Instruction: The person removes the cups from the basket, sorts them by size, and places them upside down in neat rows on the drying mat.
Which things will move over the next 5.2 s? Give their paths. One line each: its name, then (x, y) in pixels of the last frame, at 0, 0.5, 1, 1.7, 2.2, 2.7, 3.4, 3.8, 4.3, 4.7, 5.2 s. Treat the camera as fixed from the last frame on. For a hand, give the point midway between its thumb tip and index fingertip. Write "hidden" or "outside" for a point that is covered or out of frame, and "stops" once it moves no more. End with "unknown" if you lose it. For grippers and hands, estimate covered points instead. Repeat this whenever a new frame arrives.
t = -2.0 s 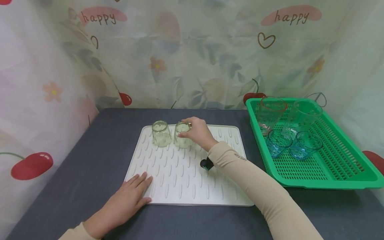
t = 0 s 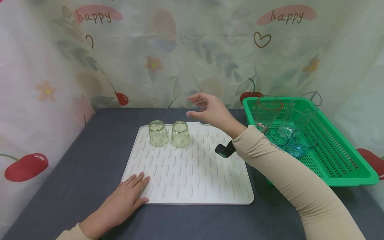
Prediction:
blue glass cup: (275, 139) (275, 139) (275, 139) (275, 139) (275, 139) (274, 141) (273, 142) (273, 142) (274, 139) (278, 132) (272, 123)
right hand: (188, 108) (222, 99) (267, 97) (273, 116) (268, 129) (267, 134) (266, 139) (265, 138) (269, 135) (276, 126) (270, 118)

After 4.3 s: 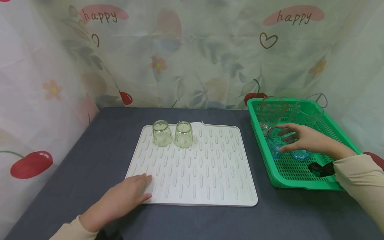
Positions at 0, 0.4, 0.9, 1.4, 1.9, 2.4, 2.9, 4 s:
blue glass cup: (280, 141) (283, 134) (277, 125) (251, 134) (225, 151) (212, 164) (209, 166) (206, 166)
left hand: (153, 184) (153, 173) (155, 154) (172, 149) (193, 152) (204, 161) (206, 164) (202, 164)
right hand: (274, 137) (282, 128) (276, 120) (248, 130) (223, 149) (211, 162) (207, 165) (204, 168)

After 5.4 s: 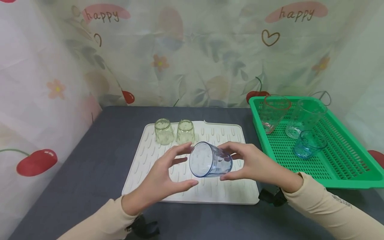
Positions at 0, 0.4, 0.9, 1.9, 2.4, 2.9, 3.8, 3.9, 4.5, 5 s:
blue glass cup: (210, 160) (213, 160) (210, 162) (210, 142) (209, 134) stops
left hand: (194, 161) (174, 159) (162, 171) (156, 183) unknown
right hand: (216, 162) (219, 160) (218, 158) (213, 136) (210, 128) (208, 123) (207, 126) stops

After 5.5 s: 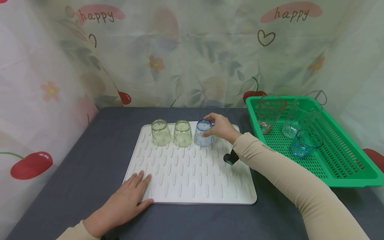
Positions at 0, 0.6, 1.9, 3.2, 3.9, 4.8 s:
right hand: (203, 127) (202, 127) (245, 92) (303, 107) (303, 119) (300, 134)

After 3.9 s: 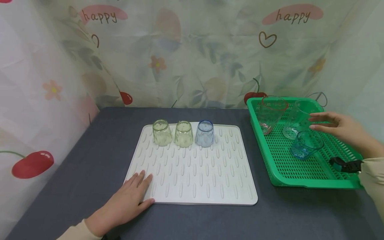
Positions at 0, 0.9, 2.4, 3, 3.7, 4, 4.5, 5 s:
blue glass cup: (307, 145) (307, 145) (305, 144) (300, 137) (286, 128) (273, 128) (241, 147) (217, 166)
right hand: (304, 120) (301, 135) (299, 138) (296, 130) (285, 121) (271, 124) (239, 143) (215, 162)

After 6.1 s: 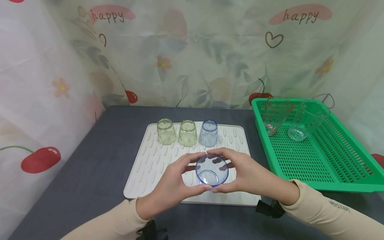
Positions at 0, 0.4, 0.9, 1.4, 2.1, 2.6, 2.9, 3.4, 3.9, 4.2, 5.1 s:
blue glass cup: (211, 171) (210, 169) (210, 167) (208, 164) (213, 166) (218, 164) (220, 161) (222, 155) (230, 139) (233, 134) (235, 128)
left hand: (208, 169) (205, 167) (204, 165) (199, 162) (196, 166) (184, 165) (169, 165) (159, 175) (158, 182) stops
right hand: (209, 169) (207, 168) (206, 174) (214, 170) (223, 163) (225, 160) (226, 156) (227, 151) (232, 135) (234, 127) (234, 120)

